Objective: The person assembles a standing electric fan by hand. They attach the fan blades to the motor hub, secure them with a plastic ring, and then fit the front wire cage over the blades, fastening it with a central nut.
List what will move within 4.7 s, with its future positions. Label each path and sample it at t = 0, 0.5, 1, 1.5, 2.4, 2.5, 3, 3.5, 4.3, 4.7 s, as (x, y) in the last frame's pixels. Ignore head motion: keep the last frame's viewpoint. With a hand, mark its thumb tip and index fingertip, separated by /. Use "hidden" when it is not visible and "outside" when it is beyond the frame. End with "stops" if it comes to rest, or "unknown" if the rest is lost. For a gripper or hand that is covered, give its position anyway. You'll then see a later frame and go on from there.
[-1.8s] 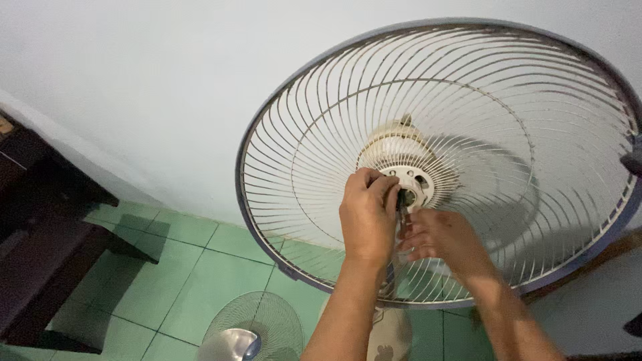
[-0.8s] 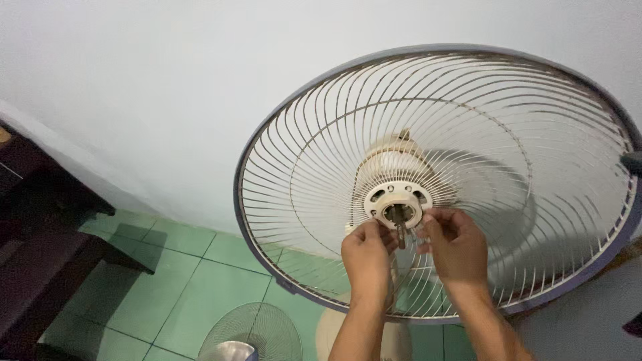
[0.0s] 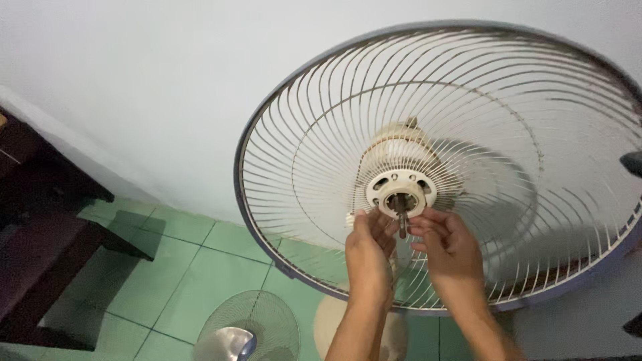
left hand: (357, 214)/(388, 210) (340, 207)/(370, 193) (345, 217)/(379, 206) (345, 199)/(382, 185) (349, 213)/(380, 206) (346, 212)/(374, 203) (348, 212)/(368, 199) (350, 203)/(377, 186) (348, 202)/(374, 185) (350, 214)/(371, 202)
right hand: (429, 230)/(424, 215) (429, 226)/(422, 192) (422, 238)/(420, 214) (430, 229)/(423, 192) (428, 225)/(420, 192) (426, 227)/(421, 195) (418, 225)/(413, 213) (423, 219)/(419, 191) (417, 213)/(410, 183) (416, 225)/(412, 202)

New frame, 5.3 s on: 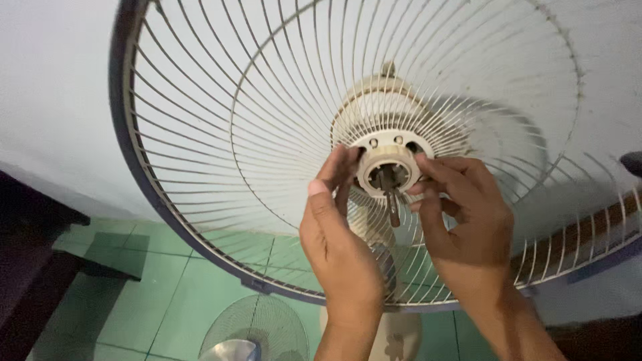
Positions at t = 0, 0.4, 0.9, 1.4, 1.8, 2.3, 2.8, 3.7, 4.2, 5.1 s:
cream plastic locking ring: (387, 172) (386, 173) (392, 177) (418, 170) (430, 155) (435, 157) (437, 153) (450, 156) (444, 157) (434, 175)
left hand: (311, 188)/(345, 159) (349, 172)/(408, 184) (366, 156)/(405, 182) (425, 195)/(440, 217) (440, 184)/(440, 218) (448, 187)/(450, 223) (447, 192)/(452, 232) (466, 190)/(462, 240) (406, 136)/(447, 197) (409, 152)/(442, 184)
right hand: (427, 193)/(417, 157) (433, 203)/(424, 170) (435, 206)/(427, 185) (431, 153)/(436, 209) (447, 129)/(424, 166) (480, 151)/(440, 164) (464, 136)/(422, 154) (491, 141)/(432, 159) outside outside

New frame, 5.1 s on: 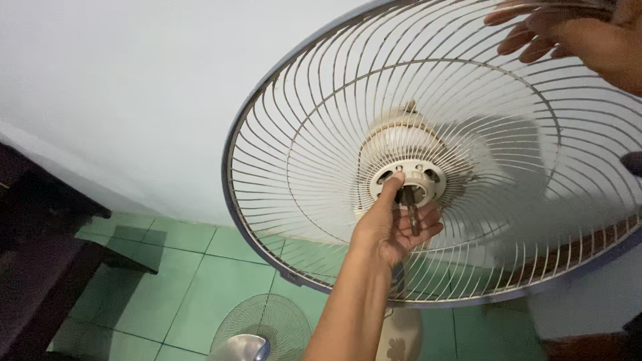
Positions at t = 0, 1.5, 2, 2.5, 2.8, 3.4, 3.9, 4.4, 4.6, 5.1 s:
cream plastic locking ring: (409, 193) (406, 193) (402, 194) (383, 190) stops
left hand: (397, 176)/(420, 197) (386, 180)/(408, 206) (381, 177)/(410, 204) (265, 295)/(300, 280) outside outside outside outside stops
right hand: (513, 17)/(488, 25) (524, 34)/(486, 19) (520, 38)/(482, 31) (359, 198)/(337, 188) (252, 305)/(242, 303) outside outside outside outside outside

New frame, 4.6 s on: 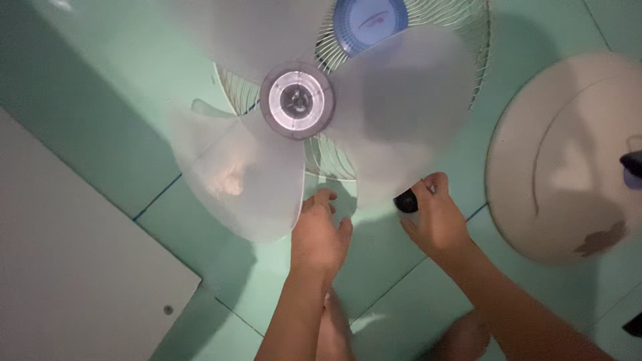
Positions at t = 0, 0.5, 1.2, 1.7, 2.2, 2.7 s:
translucent three-blade fan propeller: (297, 100) (297, 100) (278, 95) (268, 102) hidden hidden
small black cap nut: (406, 202) (450, 227) (440, 208) (404, 201) hidden hidden
left hand: (346, 220)/(332, 194) (337, 213)/(328, 195) (296, 147)/(228, 66) (287, 151)/(207, 63) unknown
right hand: (406, 222)/(414, 186) (433, 241)/(443, 214) (424, 222)/(434, 192) (446, 224)/(457, 189) outside unknown

